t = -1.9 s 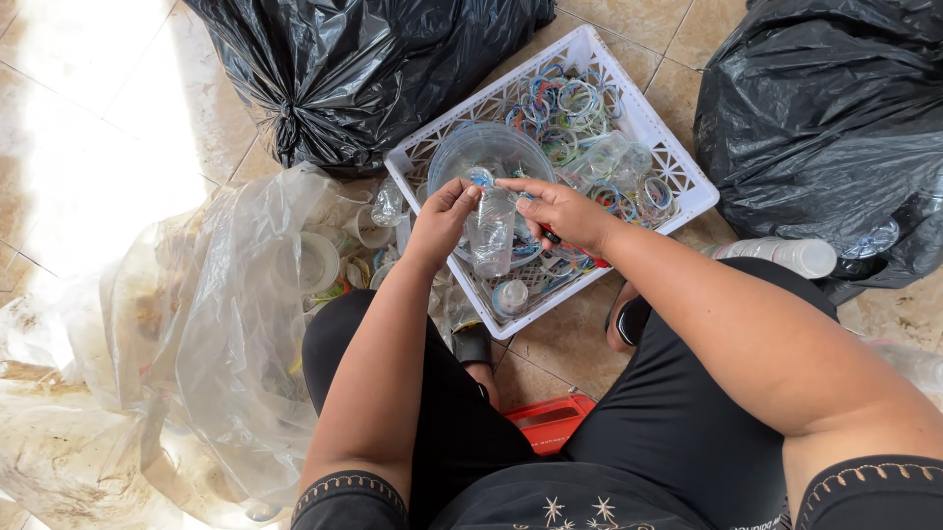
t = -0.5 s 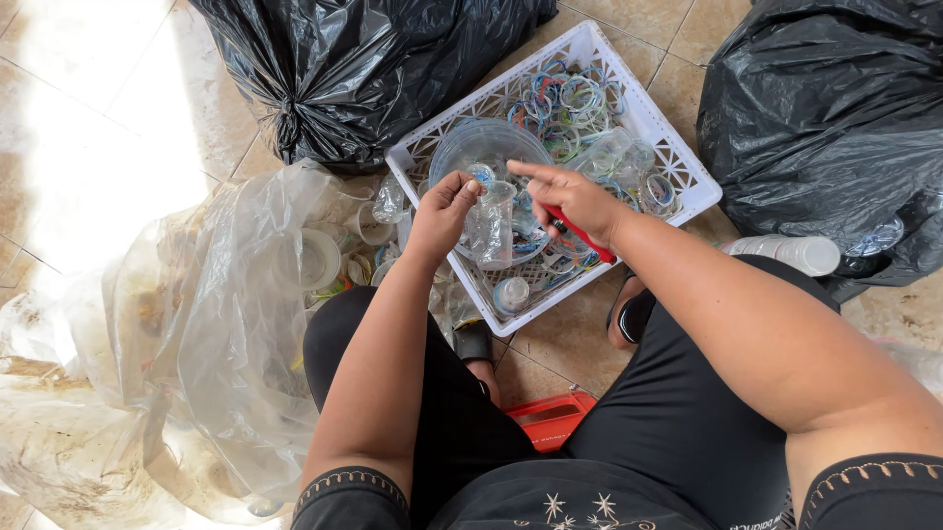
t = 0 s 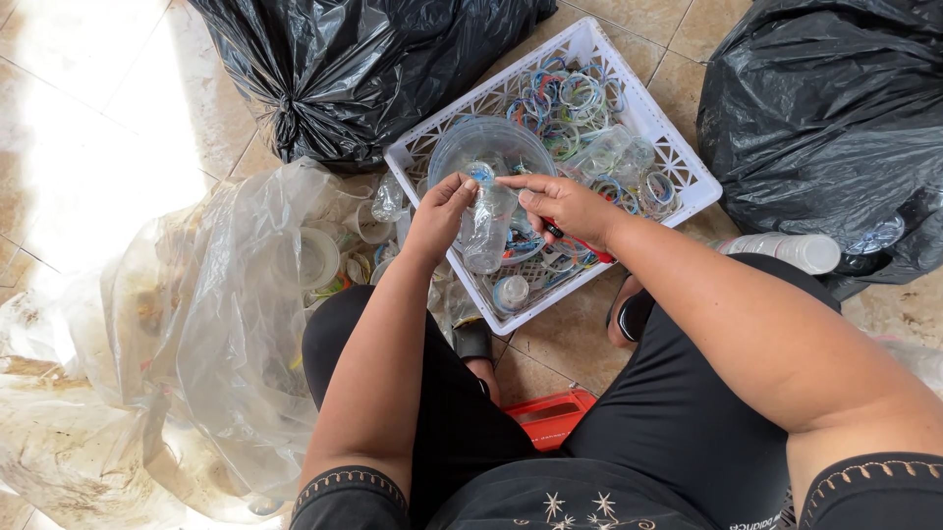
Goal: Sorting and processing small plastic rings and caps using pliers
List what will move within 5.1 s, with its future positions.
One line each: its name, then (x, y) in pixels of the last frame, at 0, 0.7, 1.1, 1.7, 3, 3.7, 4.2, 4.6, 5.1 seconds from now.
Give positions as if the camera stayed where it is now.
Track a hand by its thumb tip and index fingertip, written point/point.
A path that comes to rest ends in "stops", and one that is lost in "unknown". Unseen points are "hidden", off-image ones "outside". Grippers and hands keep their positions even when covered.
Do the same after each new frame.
red-handled cutter: (567, 237) (578, 224) (572, 231) (588, 213) (593, 223) (593, 223) (588, 226) (587, 230) (580, 226)
clear plastic cup: (486, 227) (493, 222) (496, 218) (525, 273) (520, 283) (516, 290) (512, 288) (508, 287) (504, 286)
left hand: (472, 182)/(477, 198) (477, 183)/(484, 190) (474, 178)/(481, 189) (499, 256)/(499, 260) (514, 303)/(525, 258) (505, 282)/(509, 273) (516, 284)/(508, 287) (517, 282)/(517, 286) (494, 282)/(476, 269)
right hand: (523, 194)/(503, 177) (549, 172)/(535, 156) (534, 181)/(516, 169) (556, 155)/(554, 147) (552, 157)/(546, 154) (550, 159)/(542, 157) (544, 164)/(535, 159) (532, 176)/(539, 172) (539, 196)/(540, 201)

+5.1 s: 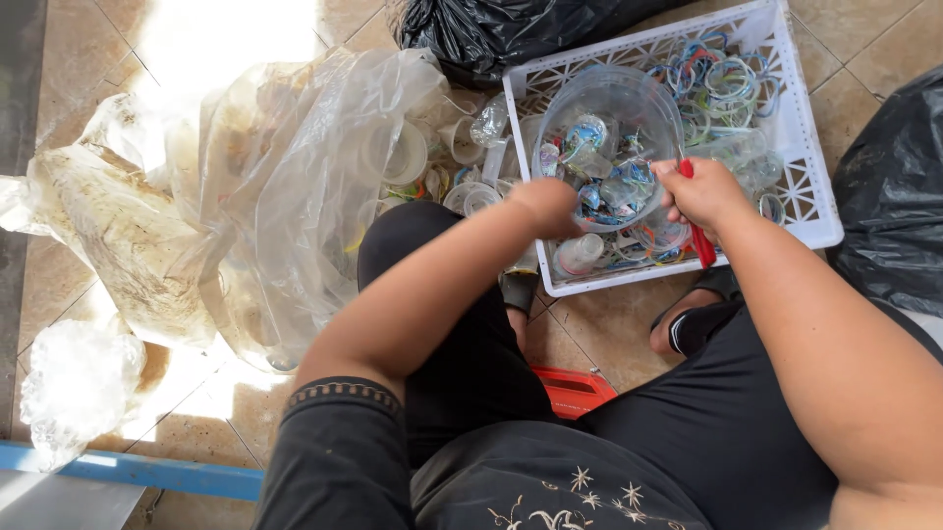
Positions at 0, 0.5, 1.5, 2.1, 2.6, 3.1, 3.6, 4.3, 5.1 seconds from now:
red-handled cutter: (693, 211) (680, 202) (669, 179) (680, 171) (688, 169) (705, 165) (708, 166) (710, 146) (703, 158)
clear plastic cup: hidden hidden hidden (600, 144) (630, 140) (640, 148) (639, 150) (633, 150) (626, 140)
left hand: (578, 238)/(563, 219) (425, 144)/(417, 120) (419, 109)/(414, 117) (570, 133)/(571, 122) (612, 198)/(606, 107) (619, 200)/(621, 121) (616, 194)/(623, 124) (604, 185)/(613, 127) (611, 171)/(603, 143)
right hand: (664, 166)/(660, 172) (642, 178)/(640, 176) (637, 173)/(623, 175) (639, 137)/(636, 127) (654, 132)/(656, 128) (661, 149)/(671, 139) (668, 144)/(674, 143) (669, 118)/(678, 131) (655, 145)/(663, 138)

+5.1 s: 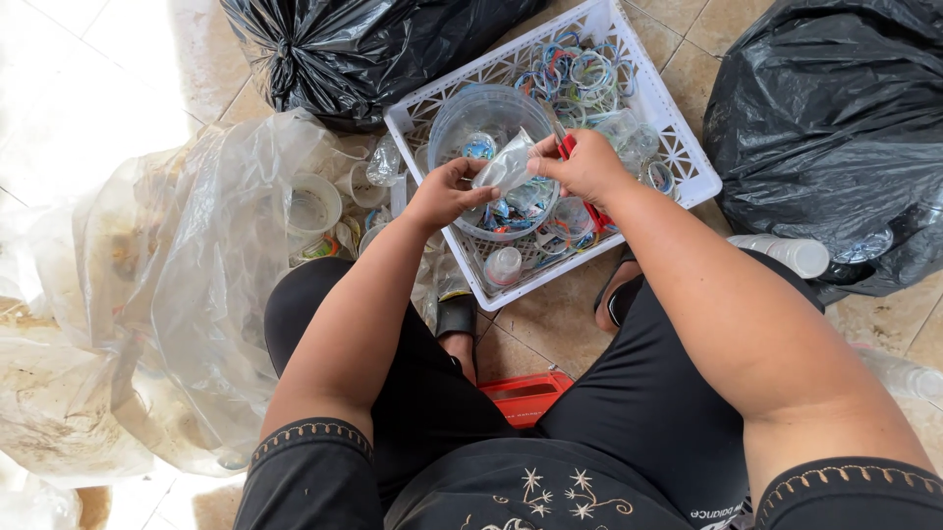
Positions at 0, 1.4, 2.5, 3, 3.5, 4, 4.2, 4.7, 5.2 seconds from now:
red-handled cutter: (575, 166) (576, 163) (581, 177) (588, 182) (595, 174) stops
clear plastic cup: (505, 165) (500, 162) (508, 170) (504, 167) (505, 246) (521, 264) (519, 265) (514, 266) (510, 267)
left hand: (501, 196)/(489, 170) (474, 162)/(474, 154) (480, 169)/(479, 158) (477, 164)/(473, 158) (495, 245)/(488, 214) (511, 272)/(526, 250) (508, 268)/(524, 247) (511, 271)/(519, 264) (496, 291)/(513, 241)
right hand: (530, 164)/(537, 156) (543, 162)/(541, 143) (533, 167)/(550, 163) (547, 162)/(554, 168) (562, 151)/(564, 152) (562, 154)/(562, 158) stops

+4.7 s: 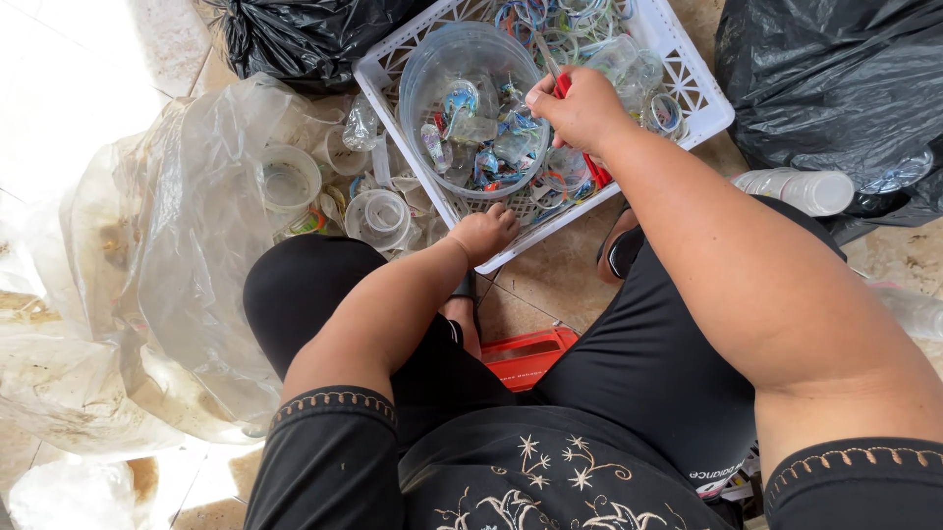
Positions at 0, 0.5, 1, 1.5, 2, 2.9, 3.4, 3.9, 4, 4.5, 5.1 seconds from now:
red-handled cutter: (575, 110) (575, 114) (567, 123) (569, 130) (570, 140) (551, 155) (546, 150) (540, 129) (541, 128) (551, 126) (560, 154)
clear plastic cup: hidden hidden hidden hidden hidden (331, 139) (362, 93) (470, 132) (465, 117) (475, 119) (483, 142)
left hand: (503, 233)/(511, 224) (490, 254)/(502, 200) (511, 247)/(510, 219) (511, 231)/(513, 219) (507, 272)/(494, 258) (335, 146)/(333, 151) (348, 107)/(340, 97) (435, 113)/(438, 120) (459, 118)/(449, 118) (460, 121)/(454, 130) (495, 195)/(460, 89)
right hand: (533, 99)/(534, 105) (533, 102)/(534, 108) (527, 116)/(528, 119) (526, 119)/(532, 121) (525, 132)/(529, 133) (514, 157)/(508, 165) (502, 153)/(503, 144) (490, 139)/(498, 112) (495, 126)/(504, 110) (508, 140)/(512, 116) (503, 132)/(516, 150)

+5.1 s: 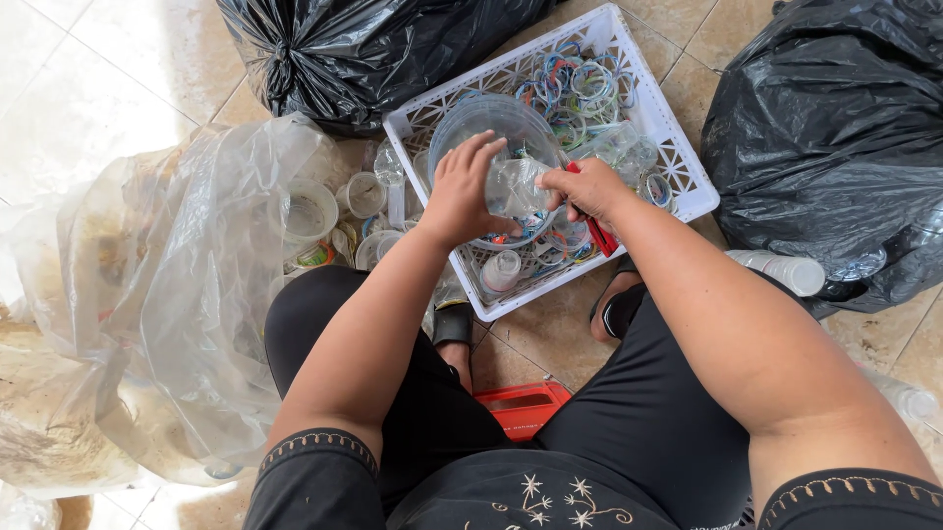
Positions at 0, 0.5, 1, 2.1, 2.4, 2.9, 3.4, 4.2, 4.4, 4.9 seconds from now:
red-handled cutter: (586, 206) (591, 201) (573, 187) (595, 186) (594, 179) (592, 180) (579, 178) (578, 170) stops
clear plastic cup: (517, 187) (522, 192) (521, 196) (524, 167) (524, 167) (520, 173) (528, 204) (510, 256) (507, 257) (502, 269)
left hand: (520, 236)/(502, 138) (510, 226)/(509, 165) (512, 245)/(507, 184) (519, 203)/(506, 156) (520, 209)/(500, 149) (519, 207)/(500, 161) (529, 235)/(521, 187) (512, 271)/(499, 238) (512, 273)/(495, 242) (506, 298)/(501, 256)
right hand: (538, 180)/(546, 198) (543, 178)/(557, 186) (533, 208)/(540, 176) (550, 164)/(566, 165) (548, 165)/(564, 159) (543, 166)/(560, 163) (530, 180)/(551, 164) (537, 172)/(553, 177) stops

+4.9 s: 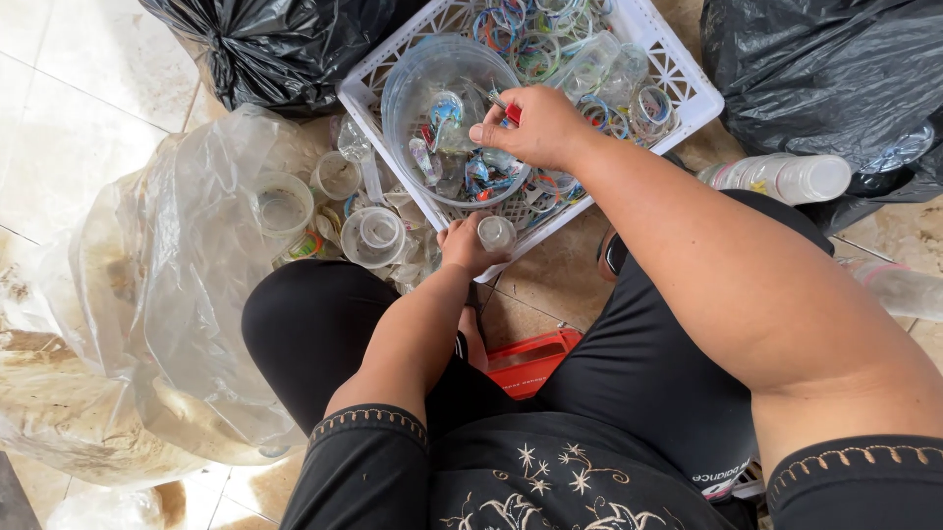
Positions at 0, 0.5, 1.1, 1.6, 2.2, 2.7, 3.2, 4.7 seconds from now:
red-handled cutter: (520, 119) (522, 142) (528, 147) (533, 141) (528, 134) (528, 136) (535, 146) (553, 165)
clear plastic cup: (494, 233) (495, 227) (495, 228) (495, 236) (481, 251) (489, 242) (496, 250) (439, 229)
left hand: (503, 261)/(490, 219) (495, 256)/(495, 222) (503, 261)/(483, 226) (470, 255)/(473, 222) (500, 250)/(492, 243) (491, 272)/(487, 248) (509, 260)/(502, 245) (332, 161)/(336, 144)
right hand: (477, 137)/(494, 138) (477, 163)/(489, 163) (479, 168)/(488, 173) (483, 162)/(502, 163) (486, 152)/(487, 149) (488, 156)/(493, 157) (494, 164)/(499, 162) (515, 180)/(515, 186)

